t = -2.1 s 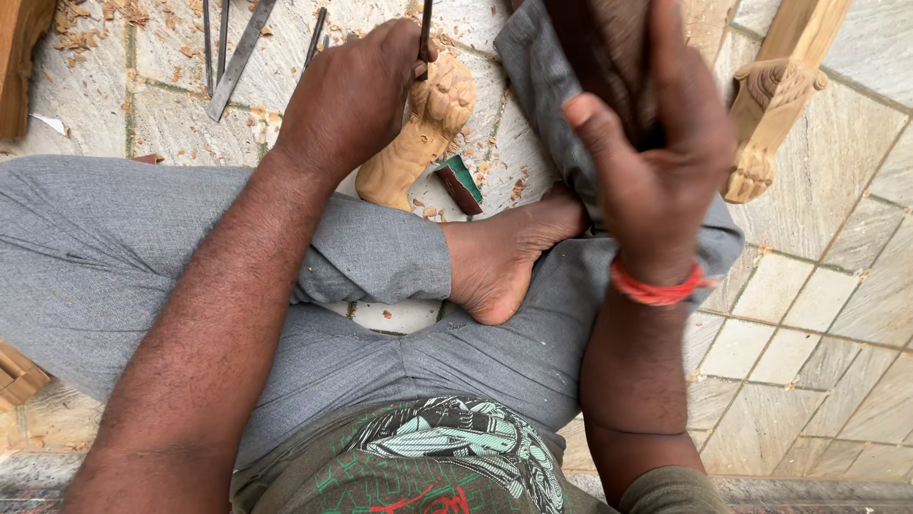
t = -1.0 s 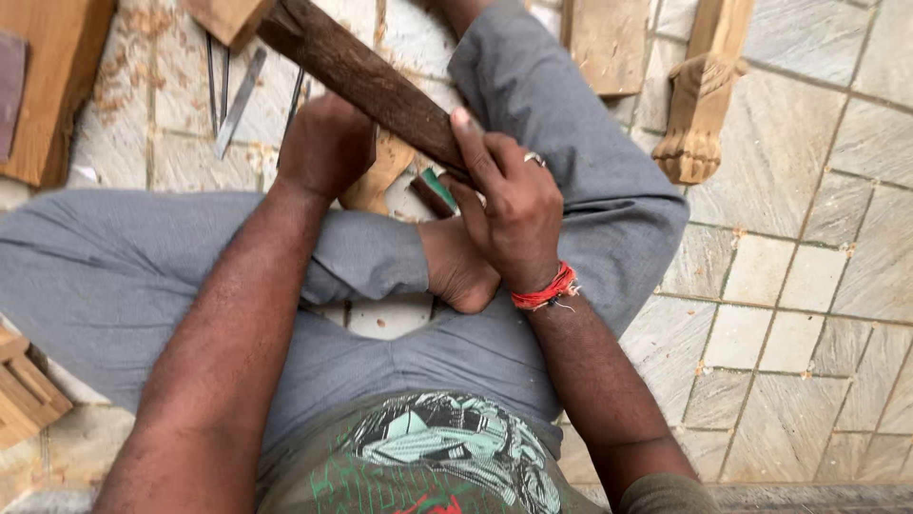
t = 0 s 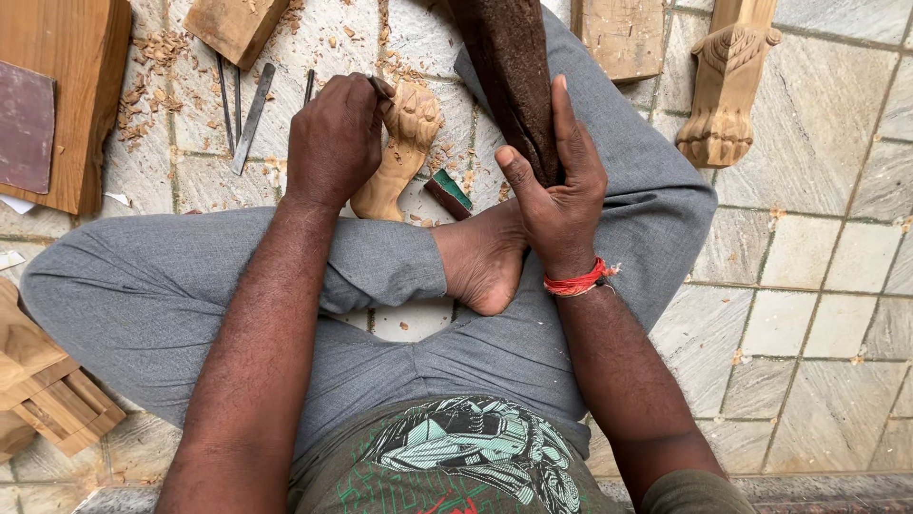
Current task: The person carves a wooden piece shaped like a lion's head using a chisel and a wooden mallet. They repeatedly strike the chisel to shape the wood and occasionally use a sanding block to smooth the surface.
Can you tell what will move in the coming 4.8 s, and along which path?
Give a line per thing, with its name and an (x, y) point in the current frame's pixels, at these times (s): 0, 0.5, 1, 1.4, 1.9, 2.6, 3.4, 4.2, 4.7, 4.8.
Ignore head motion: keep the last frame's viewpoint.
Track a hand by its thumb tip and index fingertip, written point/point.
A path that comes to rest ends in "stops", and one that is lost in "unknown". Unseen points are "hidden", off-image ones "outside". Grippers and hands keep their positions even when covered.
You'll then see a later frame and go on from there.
dark wooden mallet stick: (511, 71) (403, 85) (419, 75) (534, 47) (476, 61) (481, 57) (576, 49) (555, 48) (409, 104) (400, 106)
thin dark steel chisel: (379, 89) (357, 87) (335, 85) (316, 83) (352, 39) (337, 66) (328, 94) stops
thin dark steel chisel: hidden hidden hidden hidden hidden hidden (360, 90) (395, 87) hidden hidden
left hand: (379, 100)/(374, 92) (381, 107)/(380, 101) (390, 97)/(374, 87) (331, 115)/(324, 107) (358, 77)/(346, 79) (352, 115)/(320, 114) (368, 119)/(335, 127) (401, 97)/(397, 85) (383, 127)/(378, 133) (382, 128)/(379, 132)
right hand: (495, 157)/(559, 91) (459, 178)/(491, 108) (468, 174)/(509, 101) (505, 123)/(547, 61) (458, 124)/(491, 66) (461, 138)/(499, 55) (543, 121)/(587, 51) (520, 112)/(593, 39) (465, 208)/(503, 145) (466, 214)/(499, 151)

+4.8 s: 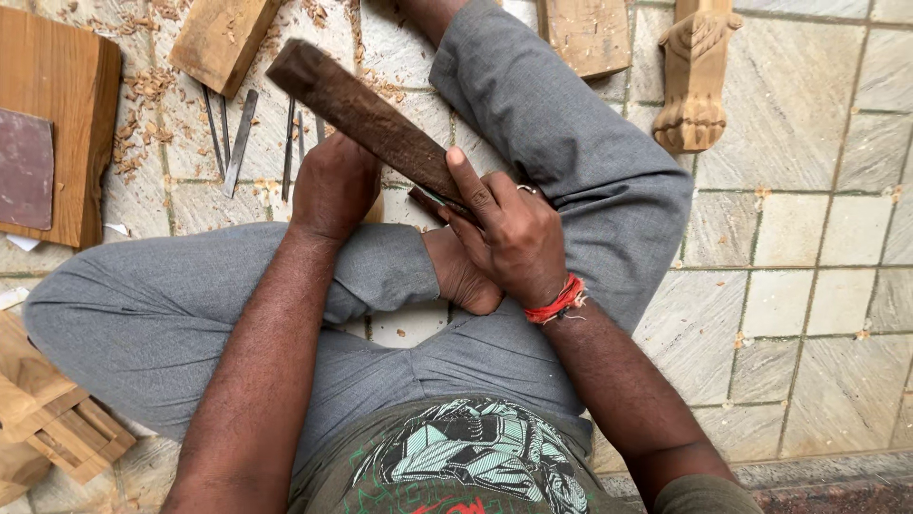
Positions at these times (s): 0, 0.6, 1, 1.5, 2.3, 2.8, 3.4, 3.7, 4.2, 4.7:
dark wooden mallet stick: (374, 126) (353, 171) (455, 94) (466, 98) (349, 162) (355, 163) (326, 169) (359, 136) (488, 96) (439, 96)
thin dark steel chisel: hidden hidden (320, 111) (358, 131) hidden hidden (365, 147) (337, 122) (289, 79) (298, 130)
left hand: (371, 151)/(369, 155) (375, 160)/(382, 150) (342, 116)/(335, 111) (367, 140)/(365, 120) (376, 160)/(372, 137) (371, 152)/(367, 130) (374, 153)/(373, 128) (378, 149)/(367, 132) (318, 118)/(306, 113) (318, 162)/(296, 158)
right hand: (450, 218)/(465, 154) (441, 234)/(435, 188) (468, 202)/(523, 135) (465, 199)/(524, 125) (424, 244)/(414, 195) (435, 244)/(414, 196) (417, 249)/(415, 198) (427, 234)/(443, 172) (476, 189)/(526, 109) (459, 187)/(479, 106)

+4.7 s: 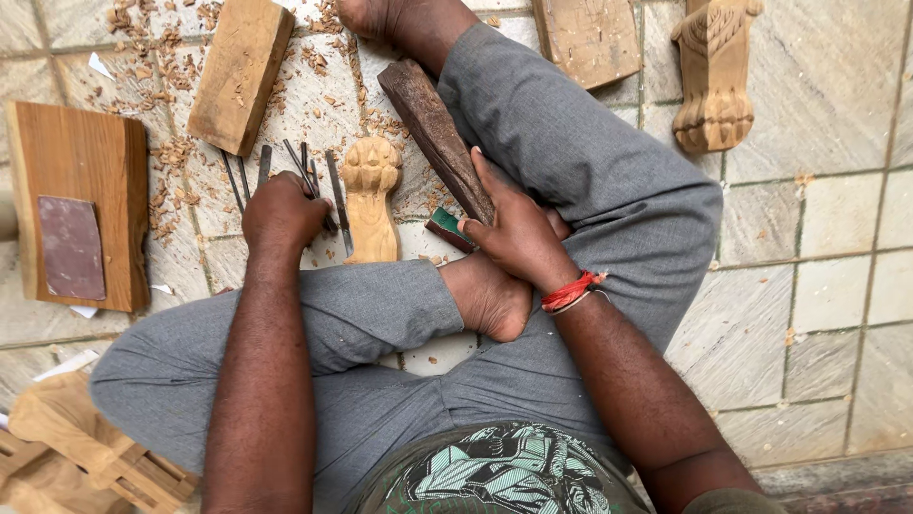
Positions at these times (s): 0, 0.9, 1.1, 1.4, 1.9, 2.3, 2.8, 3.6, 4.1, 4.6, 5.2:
dark wooden mallet stick: (437, 140) (434, 115) (426, 113) (425, 124) (420, 120) (430, 147) stops
carved wooden lion-paw leg: (371, 200) (387, 199) (389, 199) (389, 204) (380, 203) (364, 208) (329, 246) (376, 217) (386, 214) (381, 215) (377, 209)
folded maroon and green sandpaper: (449, 228) (449, 228) (449, 228) (449, 228) (449, 228) (442, 222) (494, 149) (493, 249) (478, 254) (469, 275) (463, 261)
thin dark steel chisel: (305, 178) (320, 191) stops
left hand: (327, 207)/(306, 206) (399, 230)/(373, 200) (400, 231)/(362, 192) (402, 232)/(349, 198) (394, 232)/(360, 198) (372, 229)/(357, 213) (366, 233)/(367, 206) (393, 219)/(360, 209) (403, 214)/(356, 203) stops
right hand: (465, 227)/(477, 144) (447, 176)/(468, 112) (458, 189)/(467, 115) (456, 195)/(470, 121) (442, 173)/(464, 128) (439, 240)/(464, 211) (468, 182)/(469, 170) (466, 267)/(462, 265) (439, 286)/(451, 269) (424, 293)/(442, 286) (428, 286)/(449, 271)

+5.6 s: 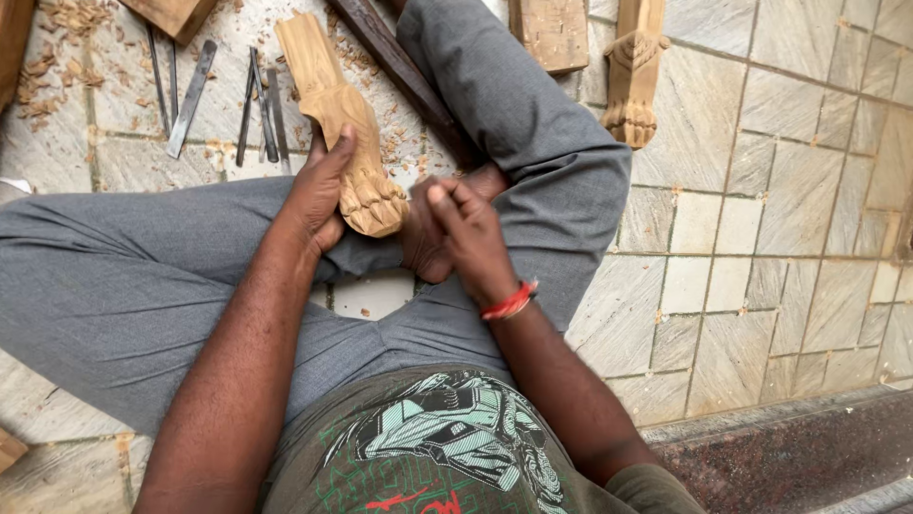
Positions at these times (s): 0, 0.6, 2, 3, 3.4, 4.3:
folded maroon and green sandpaper: (425, 200) (382, 183) (389, 201) (372, 208) (403, 196) (389, 197)
left hand: (350, 130)/(342, 130) (325, 128)/(352, 135) (321, 129)/(354, 144) (307, 128)/(368, 128) (301, 134)/(364, 131) (369, 160)/(370, 148)
right hand: (438, 194)/(425, 191) (391, 194)/(392, 181) (359, 201)/(379, 181) (358, 210)/(377, 194) (398, 193)/(419, 190) (390, 226)/(392, 196)

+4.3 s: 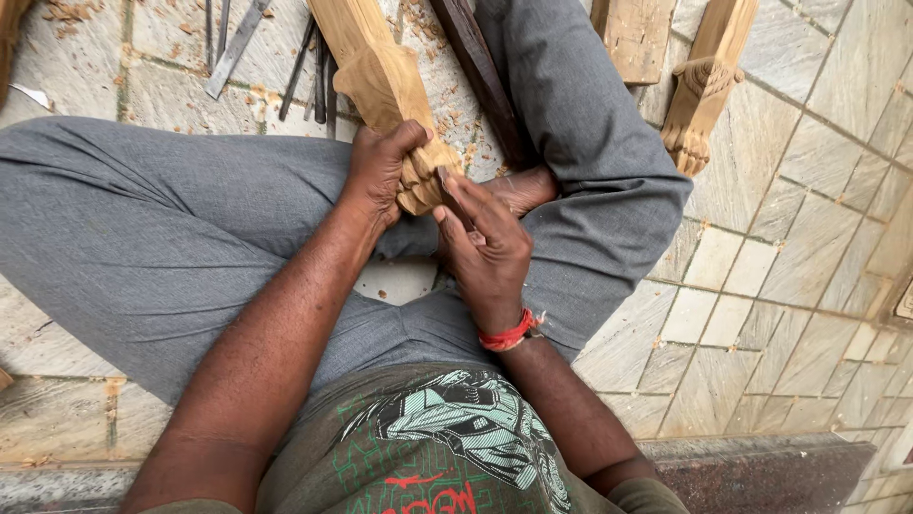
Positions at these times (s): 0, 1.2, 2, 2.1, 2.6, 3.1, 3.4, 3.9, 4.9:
carved wooden lion-paw leg: (382, 93) (385, 90) (394, 92) (391, 88) (399, 97) (386, 92) (399, 85) (387, 83) (388, 82)
folded maroon and green sandpaper: (448, 186) (439, 206) (485, 213) (475, 207) (466, 211) (464, 203) (509, 206) (465, 193) (493, 173)
left hand: (426, 136)/(426, 121) (422, 137)/(424, 121) (420, 136)/(436, 108) (421, 137)/(436, 106) (422, 141)/(429, 122) (423, 144)/(427, 119) (427, 149)/(443, 111) (416, 137)/(422, 94) (421, 137)/(404, 92)
right hand: (445, 219)/(455, 187) (447, 232)/(450, 204) (478, 221)/(488, 188) (464, 216)/(481, 188) (448, 203)/(467, 195) (450, 204)/(467, 204) (493, 210)/(493, 202) (454, 195)/(464, 197) (500, 169)/(497, 157)

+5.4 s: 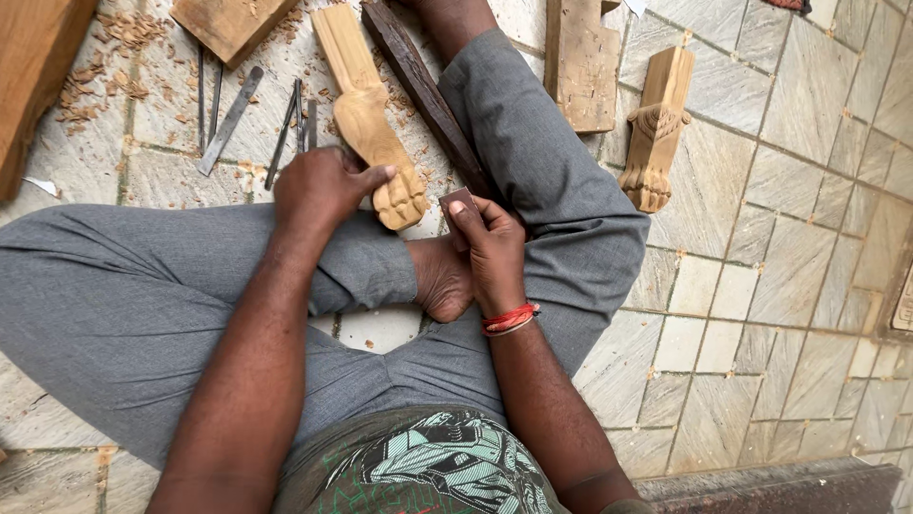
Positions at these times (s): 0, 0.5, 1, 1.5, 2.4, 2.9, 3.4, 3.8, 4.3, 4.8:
dark wooden mallet stick: (428, 103) (428, 103) (428, 103) (428, 103) (428, 103) (428, 103) (428, 103) (443, 99) (440, 102) (459, 108)
carved wooden lion-paw leg: (369, 121) (378, 123) (378, 123) (378, 123) (378, 123) (378, 123) (361, 108) (334, 122) stops
folded maroon and green sandpaper: (459, 211) (437, 197) (425, 174) (437, 203) (426, 184) (443, 174) stops
thin dark steel chisel: (300, 121) (300, 121) (300, 121) (300, 121) (300, 121) (300, 121) (300, 121) (293, 137) (272, 133) (291, 135)
left hand: (389, 183)/(354, 184) (398, 88)/(394, 69) (394, 92)/(393, 75) (392, 88)/(392, 73) (394, 92)/(392, 80) (281, 71)/(279, 57) (314, 150)/(292, 151) (303, 148)/(284, 149) (306, 143)/(288, 129) (322, 145)/(299, 135)
right hand: (460, 209)/(455, 204) (427, 172)/(429, 178) (424, 163)/(425, 176) (419, 160)/(421, 171) (406, 171)/(423, 171) (464, 180)/(476, 150) (356, 215)/(371, 161) (452, 167)/(471, 128) (448, 164)/(463, 120) (458, 186)/(482, 122)

